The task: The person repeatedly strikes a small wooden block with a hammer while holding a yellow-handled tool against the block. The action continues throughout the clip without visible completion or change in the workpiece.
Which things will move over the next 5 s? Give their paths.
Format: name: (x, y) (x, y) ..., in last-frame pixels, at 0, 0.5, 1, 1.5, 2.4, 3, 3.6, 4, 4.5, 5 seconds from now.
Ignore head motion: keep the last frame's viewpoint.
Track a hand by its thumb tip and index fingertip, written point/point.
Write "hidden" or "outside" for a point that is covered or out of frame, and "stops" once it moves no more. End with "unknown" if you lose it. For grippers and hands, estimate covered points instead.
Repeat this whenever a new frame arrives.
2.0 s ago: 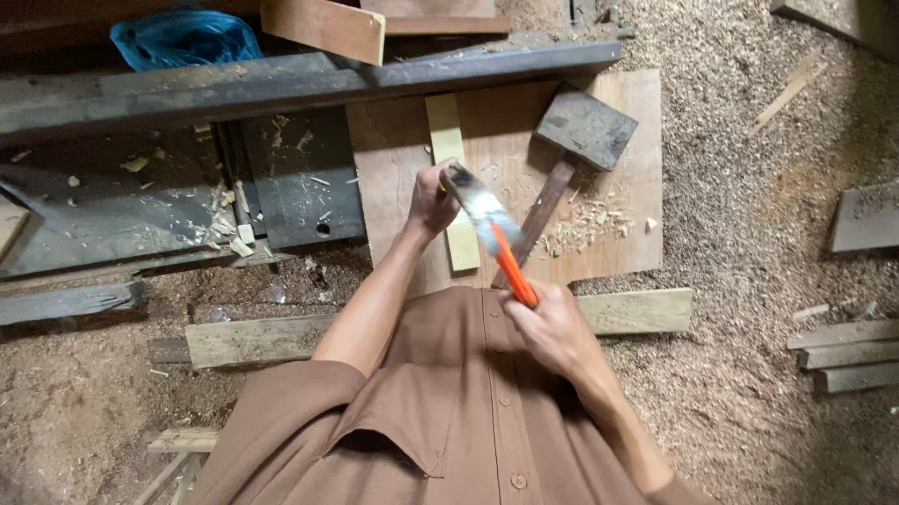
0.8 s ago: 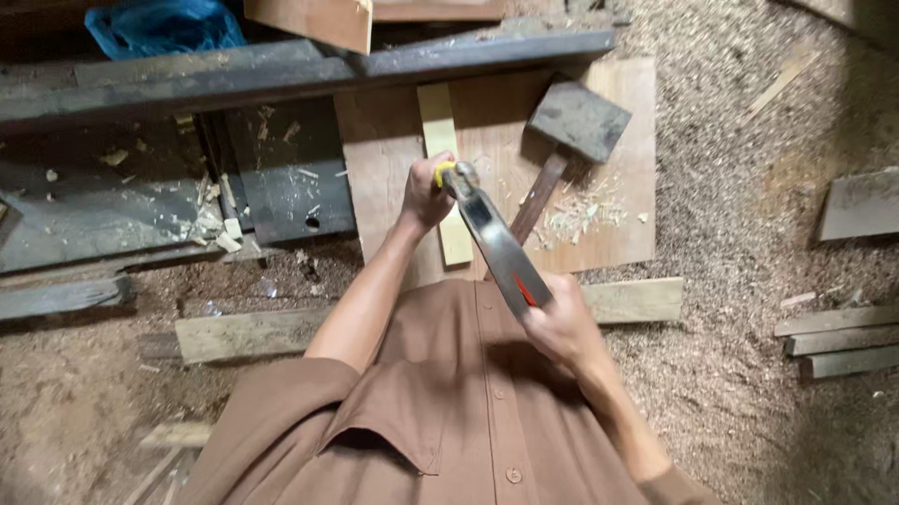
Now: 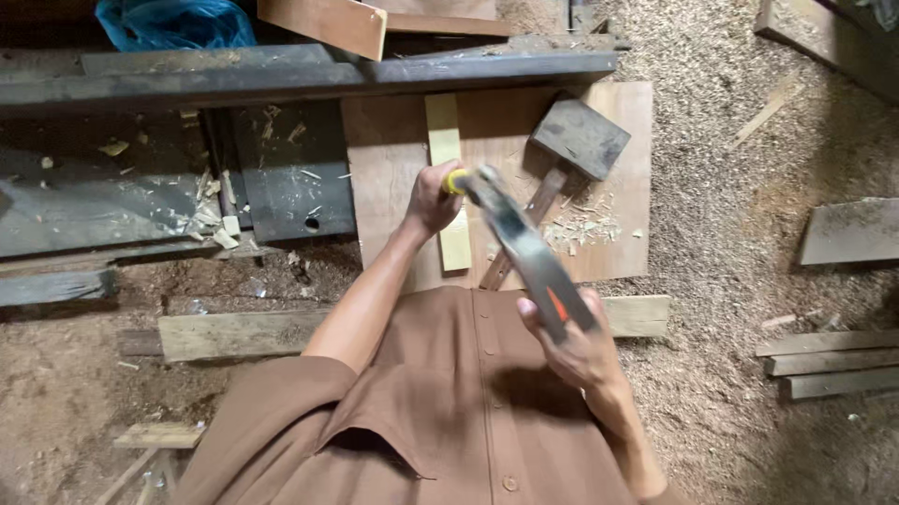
claw hammer with orange handle: (531, 260) (535, 242) (533, 262) (524, 249) (523, 229) (498, 235) (515, 238) (523, 238) (503, 228) (512, 231)
yellow-handled chisel: (454, 184) (447, 180) (417, 173) (452, 172) (489, 167) (462, 160) (457, 164) (454, 155) (459, 166) (465, 173)
left hand: (464, 180)/(466, 183) (459, 172)/(450, 186) (447, 163)/(436, 183) (456, 171)/(454, 174) (500, 170)/(500, 163) (471, 163)/(477, 155) (475, 167)/(472, 164) (470, 157)/(462, 161) (478, 169)/(475, 170) (486, 169)/(478, 178)
right hand: (526, 306)/(543, 325) (529, 294)/(542, 313) (524, 309)/(538, 323) (495, 300)/(512, 324) (524, 296)/(511, 321) (509, 307)/(492, 333) (522, 299)/(503, 328) (528, 290)/(509, 316) (520, 281)/(515, 315) (530, 278)/(523, 313)

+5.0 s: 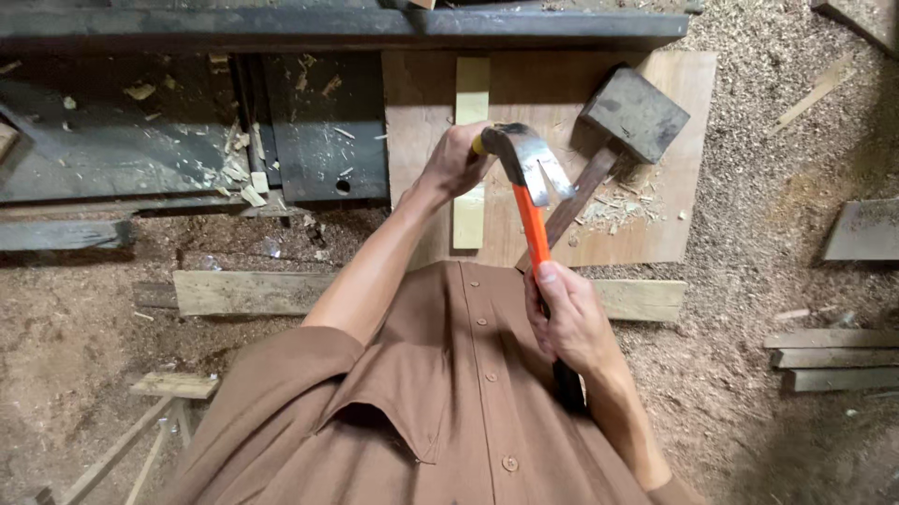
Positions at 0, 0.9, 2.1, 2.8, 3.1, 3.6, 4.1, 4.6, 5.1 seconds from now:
claw hammer with orange handle: (530, 210) (559, 204) (524, 209) (529, 205) (520, 208) (534, 210) (581, 201) (529, 224) (537, 235)
yellow-handled chisel: (479, 144) (446, 132) (465, 139) (469, 142) (461, 147) (466, 136) (464, 135) (468, 146) (485, 165)
left hand: (502, 142)/(492, 151) (470, 130)/(454, 140) (470, 124)/(469, 132) (477, 144)/(471, 132) (475, 142)/(471, 133) (474, 151)/(469, 134) (486, 146)/(470, 154) (486, 159)/(478, 157) (489, 159)/(486, 154)
right hand: (546, 263)/(534, 298) (572, 263)/(549, 299) (536, 266)/(528, 297) (546, 259)/(533, 299) (543, 263)/(532, 304) (548, 255)/(535, 295) (593, 259)/(565, 294) (546, 268)/(537, 304) (553, 273)/(541, 313)

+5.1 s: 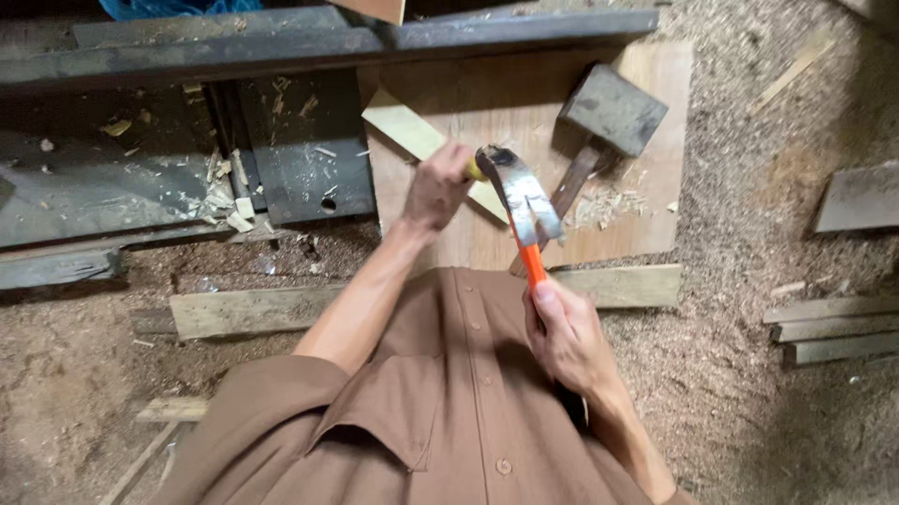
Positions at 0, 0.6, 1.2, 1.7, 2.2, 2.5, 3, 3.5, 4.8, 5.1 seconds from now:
claw hammer with orange handle: (528, 241) (579, 234) (528, 232) (520, 219) (545, 198) (498, 194) (497, 191) (524, 192) (518, 196) (509, 199)
yellow-handled chisel: (475, 168) (478, 156) (466, 154) (463, 143) (461, 127) (460, 131) (453, 124) (461, 119) (462, 135) (461, 135)
left hand: (478, 162)/(474, 157) (475, 156)/(462, 153) (478, 159)/(466, 147) (473, 153)/(465, 133) (457, 130)/(454, 137) (452, 134)/(452, 140) (464, 126)/(447, 128) (463, 131)/(452, 131) (469, 139)/(462, 131) (469, 135)/(464, 127)
right hand: (545, 280)/(537, 319) (557, 287)/(538, 317) (542, 273)/(535, 307) (517, 268)/(522, 290) (517, 275)/(531, 294) (481, 259)/(486, 278) (489, 256)/(499, 266) (514, 270)/(517, 277) (508, 269)/(509, 274) (503, 262)/(509, 272)

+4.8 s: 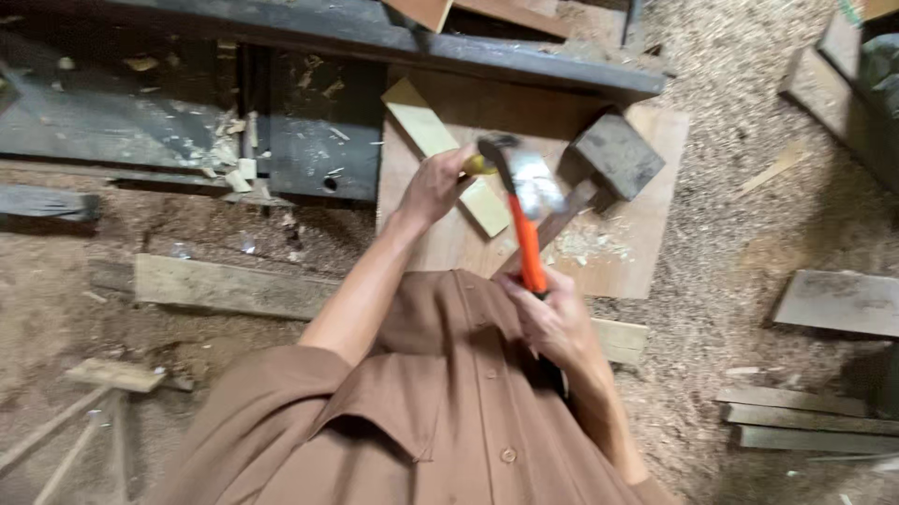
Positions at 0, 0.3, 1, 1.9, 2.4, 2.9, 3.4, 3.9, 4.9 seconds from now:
claw hammer with orange handle: (525, 224) (518, 225) (552, 237) (545, 229) (559, 227) (559, 219) (561, 209) (579, 220) (539, 219)
yellow-handled chisel: (475, 166) (473, 166) (485, 156) (462, 155) (402, 127) (421, 122) (447, 129) (479, 167) (413, 119)
left hand: (480, 170)/(476, 162) (480, 167)/(478, 159) (476, 167)/(473, 143) (470, 166)/(464, 164) (433, 129)/(435, 134) (445, 128)/(438, 138) (456, 142)/(449, 150) (474, 161)/(464, 162) (447, 128)/(443, 152)
right hand: (506, 289)/(506, 294) (504, 282)/(507, 292) (514, 297)/(515, 305) (514, 295)/(519, 308) (528, 292)/(531, 302) (527, 291)/(533, 297) (518, 286)/(523, 297) (531, 300)/(537, 315) (514, 282)/(519, 297)

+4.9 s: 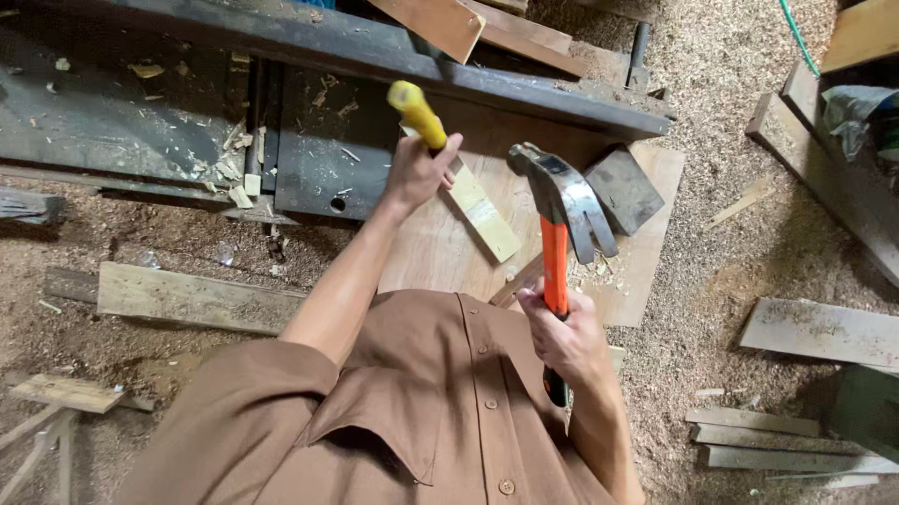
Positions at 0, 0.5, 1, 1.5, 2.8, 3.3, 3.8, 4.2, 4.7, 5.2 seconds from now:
claw hammer with orange handle: (555, 236) (583, 242) (591, 257) (568, 237) (539, 252) (561, 259) (518, 268) (528, 262) (556, 241) (574, 238)
yellow-handled chisel: (426, 125) (438, 136) (488, 164) (433, 126) (488, 179) (482, 156) (499, 177) stops
left hand: (459, 137)/(453, 160) (461, 149)/(455, 168) (484, 172)/(484, 158) (465, 139)/(459, 163) (489, 188)/(485, 177) (517, 167)/(498, 170) (525, 176)/(502, 185) (526, 179)/(506, 186) (523, 188)/(512, 179) (524, 178)/(503, 183)
right hand: (526, 297)/(531, 311) (536, 310)/(549, 338) (547, 320)/(560, 347) (536, 307)/(544, 314) (520, 316)/(521, 333) (531, 325)/(545, 345) (506, 323)/(507, 333) (510, 307)/(513, 324) (524, 308)/(535, 322) (531, 307)/(542, 316)

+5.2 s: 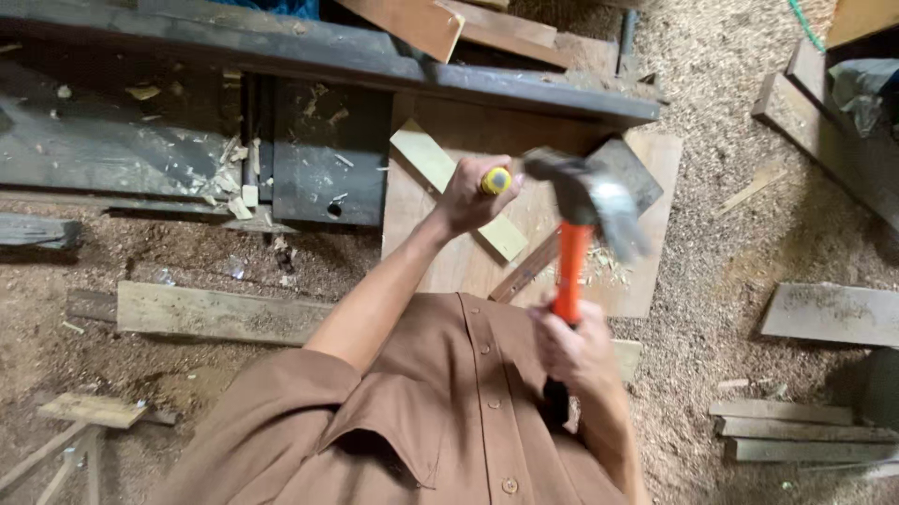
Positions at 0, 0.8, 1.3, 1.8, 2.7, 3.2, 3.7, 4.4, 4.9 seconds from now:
claw hammer with orange handle: (575, 236) (538, 242) (539, 245) (520, 236) (494, 228) (504, 233) (474, 238) (479, 227) (482, 234)
yellow-handled chisel: (494, 181) (491, 185) (480, 180) (475, 186) (467, 196) hidden hidden (463, 193) hidden
left hand: (521, 178)/(500, 185) (520, 189)/(514, 181) (503, 179)/(494, 186) (471, 169)/(469, 178) (485, 190)/(472, 181) (480, 192)/(472, 187) (466, 193)/(458, 180) (480, 189)/(469, 177) (485, 187)/(480, 179)
right hand: (536, 308)/(547, 317) (521, 304)/(529, 324) (523, 299)/(518, 303) (538, 308)/(535, 298) (521, 283)/(527, 280) (519, 302)/(497, 285) (501, 296)/(486, 309) (505, 288)/(484, 292) (509, 284)/(484, 296)

